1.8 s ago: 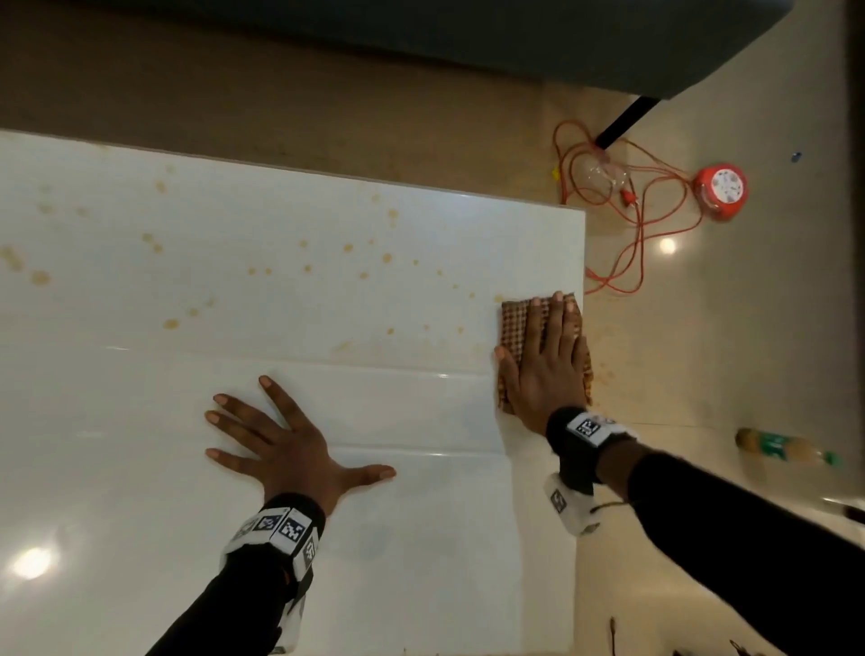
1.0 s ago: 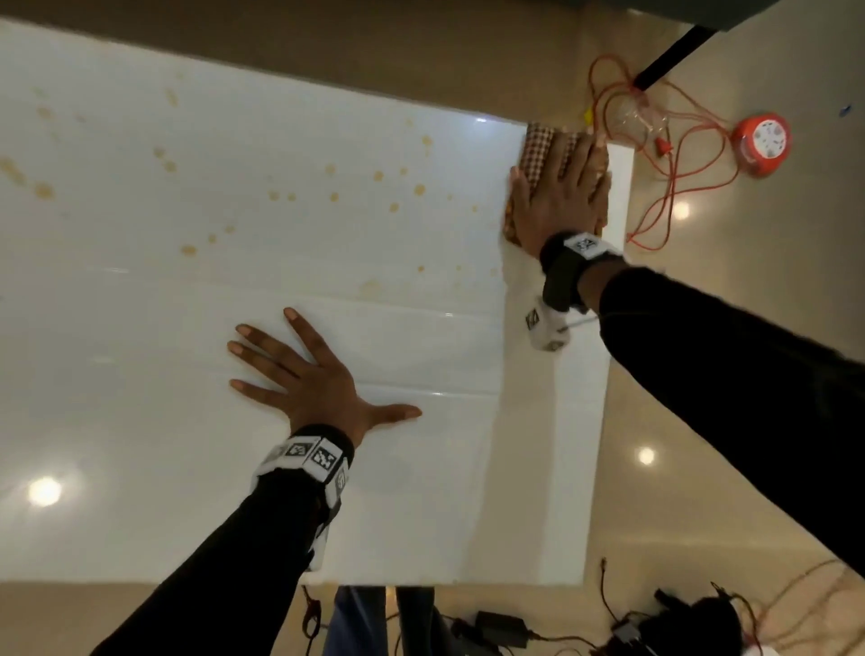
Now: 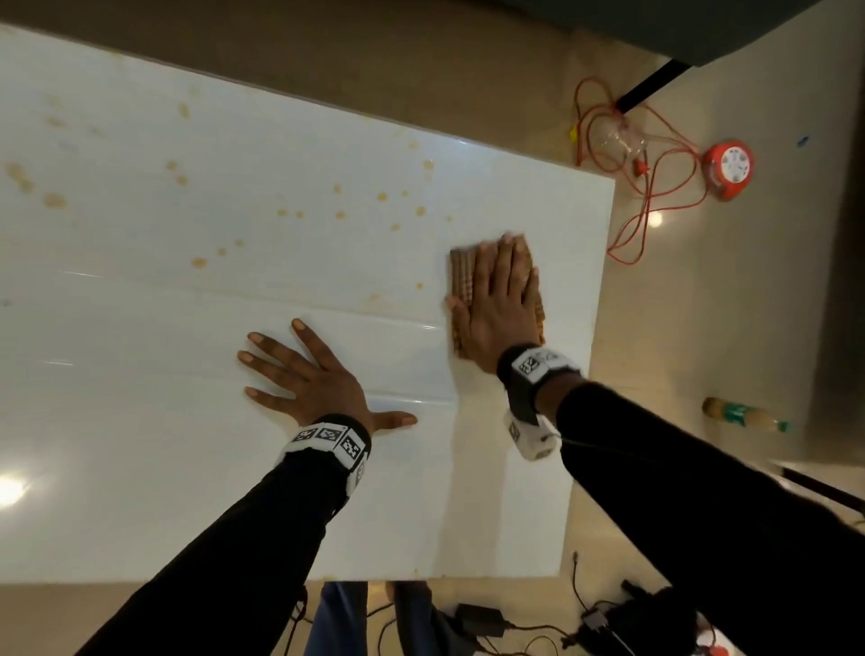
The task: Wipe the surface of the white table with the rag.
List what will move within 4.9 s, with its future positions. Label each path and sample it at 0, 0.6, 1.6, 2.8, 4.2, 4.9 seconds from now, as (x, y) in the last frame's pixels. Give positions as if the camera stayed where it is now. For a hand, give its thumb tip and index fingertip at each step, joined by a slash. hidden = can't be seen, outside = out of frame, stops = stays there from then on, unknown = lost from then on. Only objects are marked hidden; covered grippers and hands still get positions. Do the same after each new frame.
brown checkered rag: (496, 296) (468, 270) (504, 362) (372, 321) (308, 176) (247, 118)
right hand: (454, 294)/(489, 253) (430, 282)/(451, 235) (467, 375)/(488, 325) (330, 320)/(368, 272) (254, 167)/(300, 129) (190, 100)/(247, 70)

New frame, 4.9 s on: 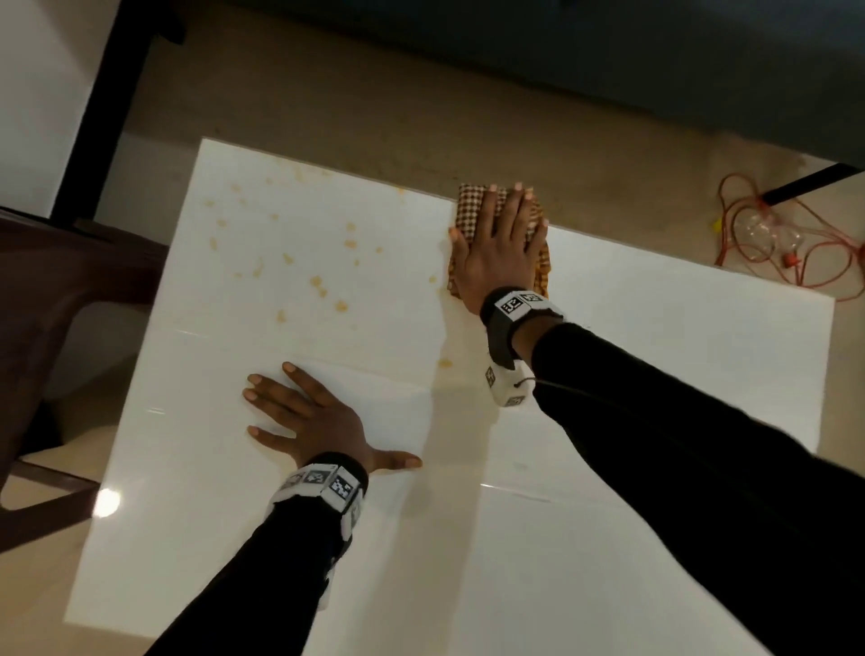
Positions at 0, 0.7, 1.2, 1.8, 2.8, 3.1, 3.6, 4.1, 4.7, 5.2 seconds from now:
brown checkered rag: (499, 241) (459, 241) (434, 230) (393, 220) (321, 281) (313, 300) (393, 259) (456, 260) (299, 232) (269, 188)
right hand: (463, 229)/(500, 200) (415, 228)/(459, 201) (391, 217)/(436, 191) (351, 205)/(397, 179) (275, 274)/(320, 235) (269, 298)/(314, 257) (350, 253)/(391, 218) (417, 239)/(468, 217) (255, 222)/(302, 189) (219, 183)/(264, 145)

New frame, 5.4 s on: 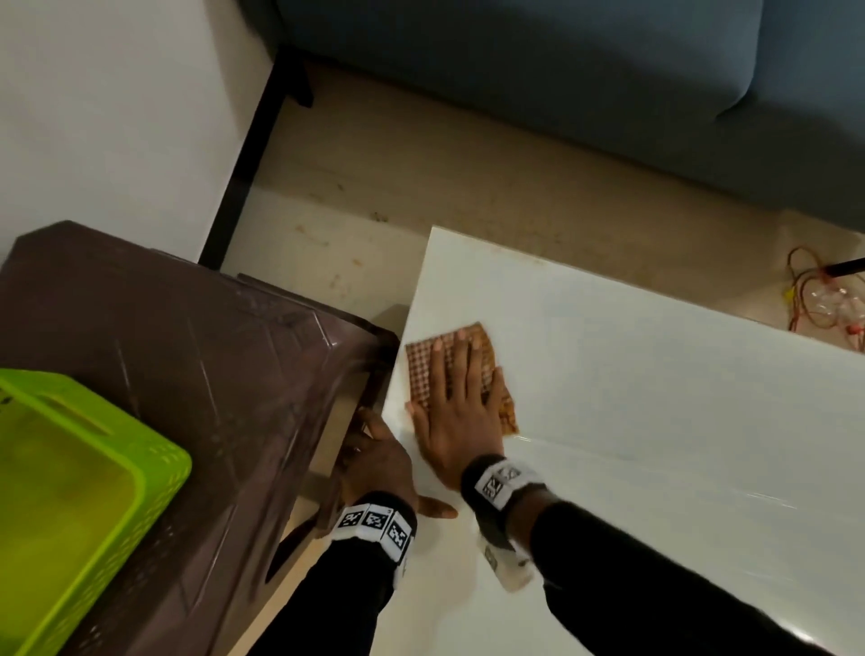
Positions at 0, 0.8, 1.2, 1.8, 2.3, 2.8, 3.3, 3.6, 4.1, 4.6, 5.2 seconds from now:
brown checkered rag: (458, 384) (459, 287) (597, 310) (600, 300) (462, 392) (636, 327) outside outside (852, 481) (827, 498) (507, 514)
left hand: (456, 517)/(358, 408) (457, 521)/(353, 407) (461, 523)/(351, 405) (461, 518)/(352, 405) (443, 524)/(348, 402) (602, 465)/(582, 335) (734, 484)/(735, 352) (743, 491)/(741, 353) (755, 494)/(740, 354) (559, 560)/(534, 417) (418, 629)/(377, 497)
right hand: (416, 395)/(445, 348) (418, 299)/(449, 254) (561, 303)/(604, 278) (569, 288)/(609, 265) (422, 422)/(435, 368) (604, 333)/(620, 291) outside outside (811, 469)/(839, 439) (801, 487)/(831, 464) (484, 545)/(488, 484)

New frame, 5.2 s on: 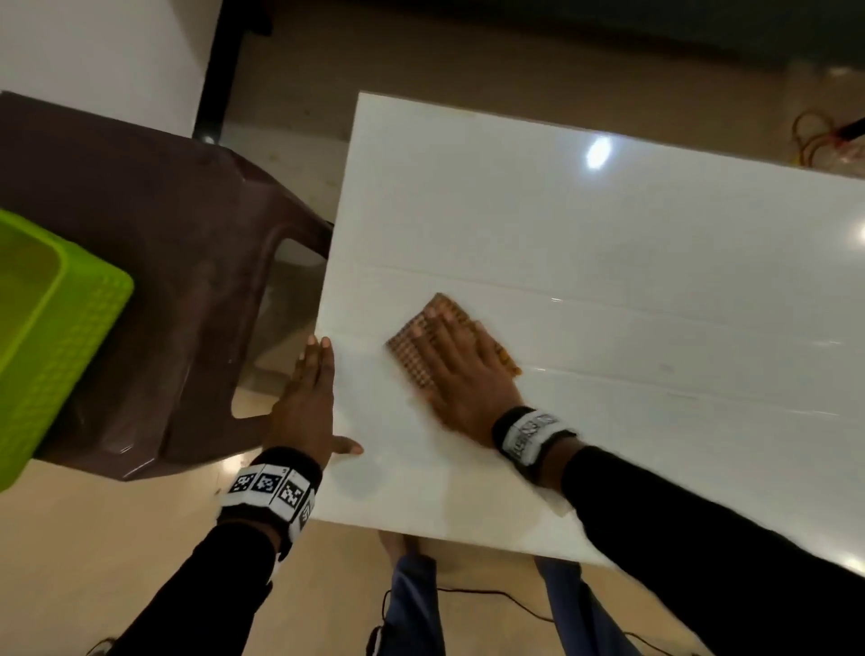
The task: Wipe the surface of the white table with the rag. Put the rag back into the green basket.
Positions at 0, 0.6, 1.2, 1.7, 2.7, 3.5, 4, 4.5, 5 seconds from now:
brown checkered rag: (450, 354) (375, 379) outside (649, 443) (826, 568) (336, 486) (726, 556) outside hidden
left hand: (369, 449)/(320, 337) (324, 397)/(314, 314) (593, 451)/(546, 366) (559, 420)/(541, 367) (451, 437)/(401, 386) (294, 440)/(283, 430) (463, 497)/(426, 447) outside unknown
right hand: (429, 381)/(432, 331) (328, 412)/(344, 355) (838, 445)/outside (608, 433)/(650, 403) (786, 548)/(838, 543) (305, 528)/(296, 474) (721, 607)/(720, 545) outside unknown

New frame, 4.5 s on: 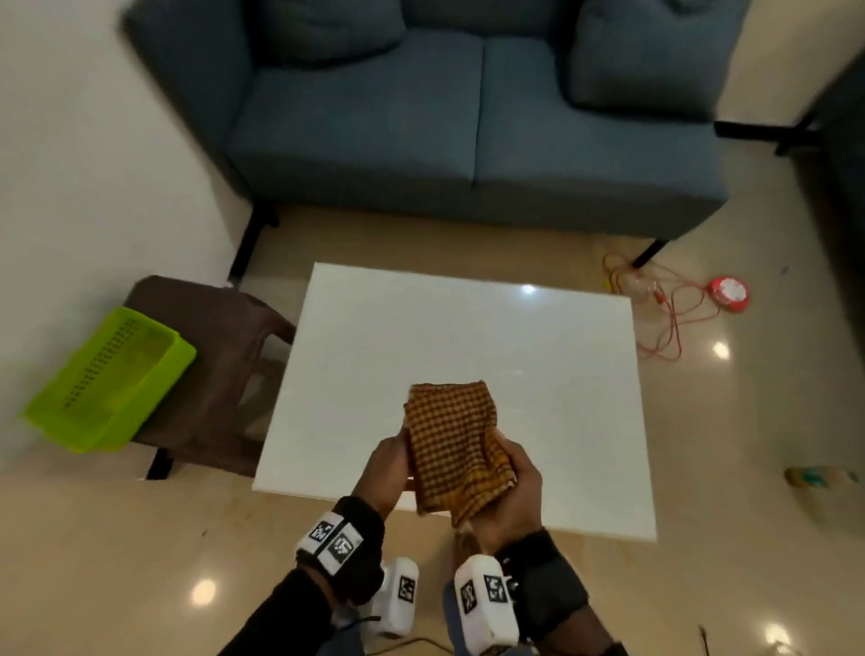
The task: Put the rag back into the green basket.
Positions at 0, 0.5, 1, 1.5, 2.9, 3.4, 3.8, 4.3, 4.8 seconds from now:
brown checkered rag: (457, 448) (333, 419) (193, 360) (133, 274) (237, 313) (140, 276) (57, 356) (116, 380) (116, 373)
left hand: (409, 423)/(434, 448) (332, 367)/(354, 394) (49, 328)/(121, 337) outside/(99, 250) (191, 309)/(184, 278) (66, 284)/(62, 274) outside (84, 399)/(76, 401) (77, 398)/(66, 387)
right hand: (489, 435)/(454, 425) (349, 367)/(345, 370) (279, 292)/(261, 307) (156, 128)/(148, 175) (274, 300)/(316, 226) (157, 249)/(170, 221) (87, 340)/(71, 330) (128, 357)/(132, 345) (145, 360)/(146, 343)

